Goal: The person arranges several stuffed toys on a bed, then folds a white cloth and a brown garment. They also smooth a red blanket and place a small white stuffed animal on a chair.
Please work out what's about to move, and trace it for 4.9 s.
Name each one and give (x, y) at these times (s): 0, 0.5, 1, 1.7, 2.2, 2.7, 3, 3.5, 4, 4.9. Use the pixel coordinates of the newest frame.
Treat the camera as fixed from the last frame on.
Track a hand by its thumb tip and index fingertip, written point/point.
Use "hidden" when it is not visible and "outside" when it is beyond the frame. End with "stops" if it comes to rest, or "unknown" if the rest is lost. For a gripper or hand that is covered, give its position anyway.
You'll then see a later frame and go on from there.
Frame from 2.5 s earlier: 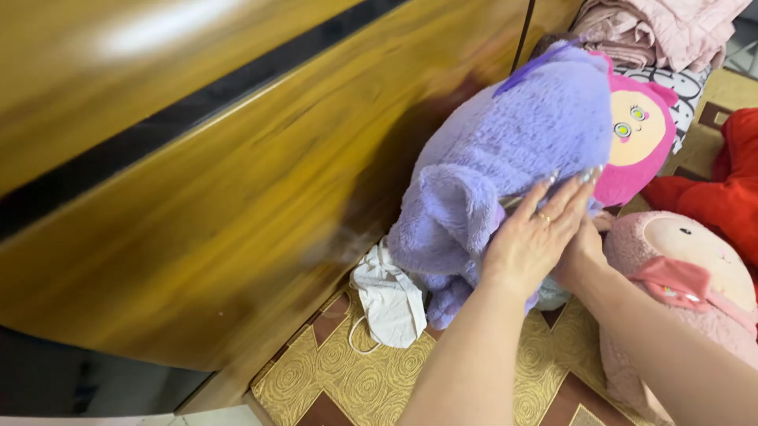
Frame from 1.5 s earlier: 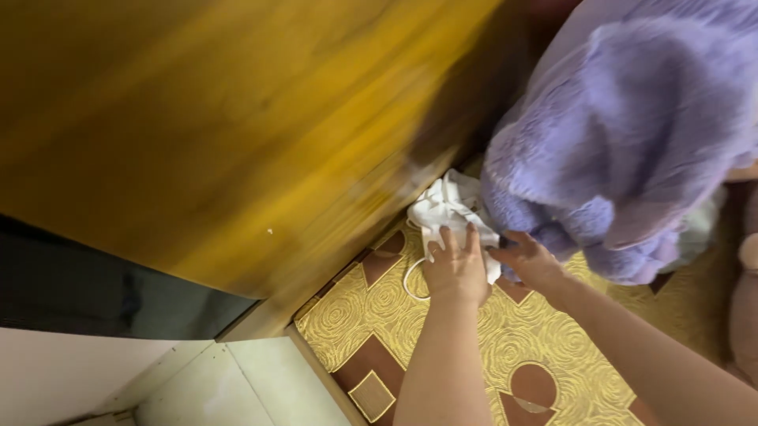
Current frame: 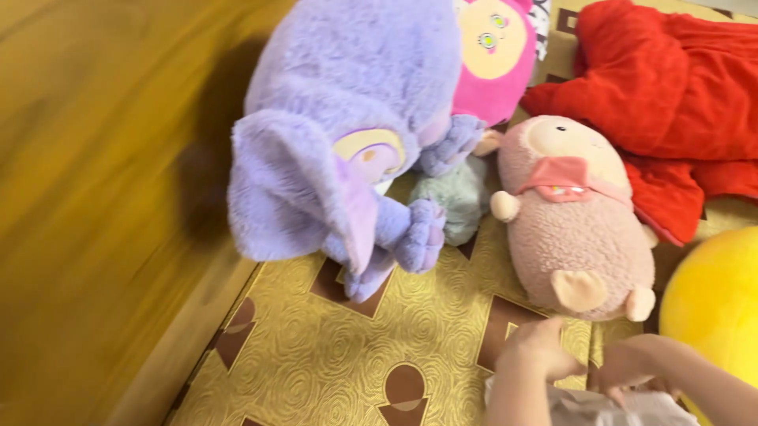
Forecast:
white cloth with straps: (604, 408) (646, 425) (646, 425) hidden hidden hidden hidden hidden hidden hidden
pale pink sheep plush: (571, 215) (576, 215) (574, 238) (682, 309) (667, 270) (674, 271) (712, 265) (647, 244) (609, 241) (539, 155)
left hand: (560, 359)/(553, 336) (586, 324)/(567, 270) (585, 325)/(569, 255) (626, 219)/(614, 224) (518, 197)/(515, 218) (644, 211)/(555, 192) (686, 239)/(594, 235) (637, 198)/(534, 207) (600, 250)/(556, 212) (498, 251)/(485, 219)
right hand: (625, 404)/(609, 399) (581, 317)/(610, 264) (594, 274)/(605, 281) (691, 237)/(672, 213) outside outside/(734, 243) outside outside/(714, 186) (620, 229)/(636, 196) (492, 231)/(510, 238)

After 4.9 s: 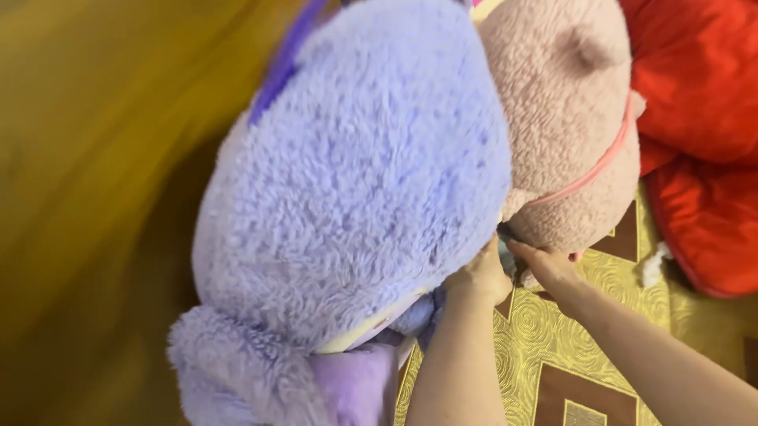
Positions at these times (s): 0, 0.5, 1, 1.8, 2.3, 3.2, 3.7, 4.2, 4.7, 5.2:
small grey and orange teddy bear: (506, 254) (520, 256) (536, 259) outside outside (674, 339) (656, 406) (606, 383) (522, 309) (497, 280)
left hand: (508, 269)/(491, 226) (492, 261)/(466, 220) (527, 273)/(479, 224) (756, 336)/(602, 307) outside (571, 267)/(606, 210) (574, 364)/(563, 312) (585, 365)/(544, 260) (500, 278)/(482, 243) (467, 207)/(466, 162)
right hand: (501, 242)/(525, 249) (507, 238)/(519, 245) (510, 218)/(532, 233) outside/(673, 351) outside (727, 366)/(709, 292) (650, 367)/(676, 284) (583, 361)/(636, 299) (493, 303)/(550, 248) (473, 280)/(509, 211)

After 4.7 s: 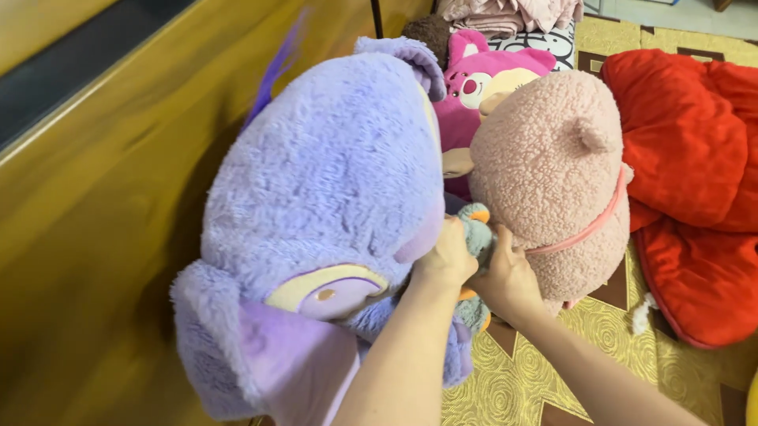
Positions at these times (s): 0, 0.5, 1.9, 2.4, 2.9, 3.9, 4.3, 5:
small grey and orange teddy bear: (474, 266) (456, 247) (451, 321) stops
yellow mango-shaped plush: outside outside outside outside outside outside (684, 302) (580, 269)
left hand: (462, 251)/(449, 230) (438, 207)/(434, 177) (638, 343)/(664, 299) (719, 393)/(680, 338) outside/(648, 350) (673, 318)/(585, 277) (583, 292)/(524, 244) (546, 287)/(516, 234)
right hand: (460, 272)/(495, 232) (445, 257)/(467, 209) (632, 345)/(675, 297) (722, 392)/outside (751, 397)/outside (669, 307)/(694, 327) (599, 305)/(603, 303) (546, 308)/(553, 300)

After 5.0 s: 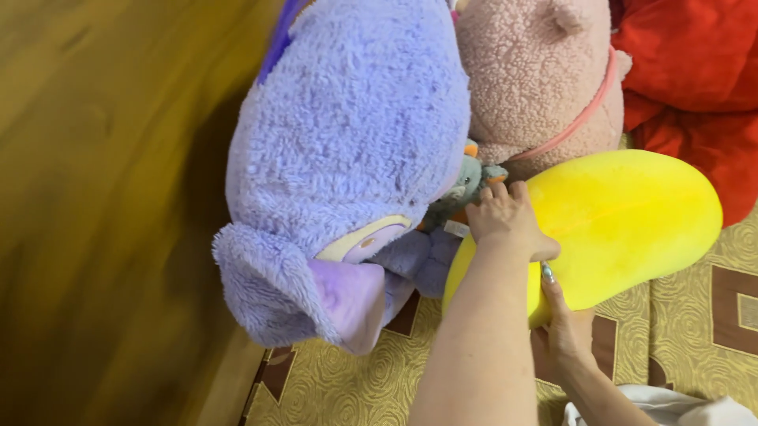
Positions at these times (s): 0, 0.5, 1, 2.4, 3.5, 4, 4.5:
white cloth with straps: (657, 408) (657, 408) (657, 408) outside hidden hidden hidden
yellow mango-shaped plush: (592, 231) (589, 251) (622, 244) outside stops
left hand: (546, 251)/(516, 188) (526, 278)/(499, 230) (553, 303)/(586, 216) outside/(672, 407) unknown
right hand: (544, 275)/(554, 265) (619, 253)/(597, 257) (566, 224)/(591, 251) outside unknown

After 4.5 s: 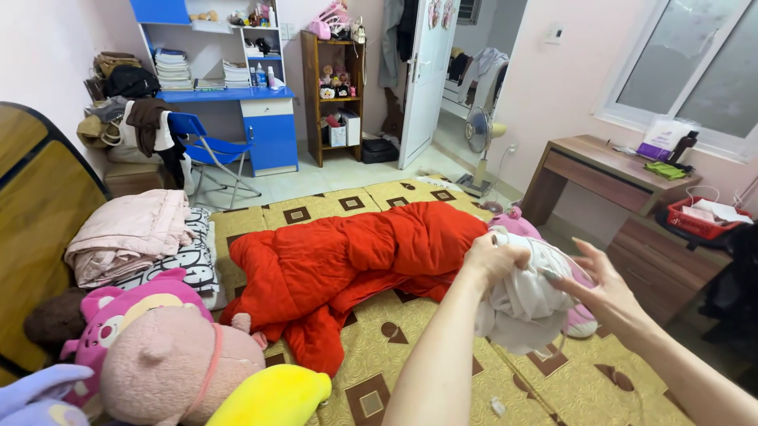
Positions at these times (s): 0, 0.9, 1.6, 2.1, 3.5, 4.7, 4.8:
white cloth with straps: (525, 290) outside outside outside outside outside outside
left hand: (519, 263)/(515, 250) outside/(711, 222) outside outside outside outside/(745, 111) outside/(737, 109)
right hand: (554, 276)/(576, 240) (742, 238)/(741, 234) outside outside outside outside outside/(757, 113)

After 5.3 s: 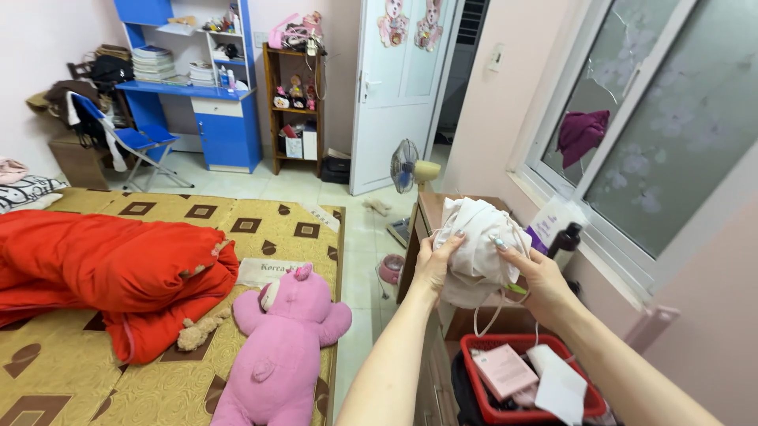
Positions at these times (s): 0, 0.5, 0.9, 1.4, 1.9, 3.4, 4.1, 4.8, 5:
white cloth with straps: (481, 250) (433, 161) (401, 132) (382, 104) (375, 87) (341, 63) (290, 55) (250, 46) (238, 43)
left hand: (467, 231)/(448, 235) (417, 148)/(404, 164) (390, 123)/(381, 133) (376, 92)/(367, 106) (369, 78)/(359, 90) (339, 55)/(334, 64) (288, 52)/(284, 56) (249, 45)/(243, 47) (236, 41)/(231, 44)
right hand: (495, 245)/(500, 246) (436, 151)/(442, 154) (402, 120)/(411, 126) (382, 94)/(390, 99) (373, 79)/(380, 85) (343, 57)/(348, 61) (290, 49)/(294, 52) (250, 41)/(252, 43) (240, 40)/(240, 40)

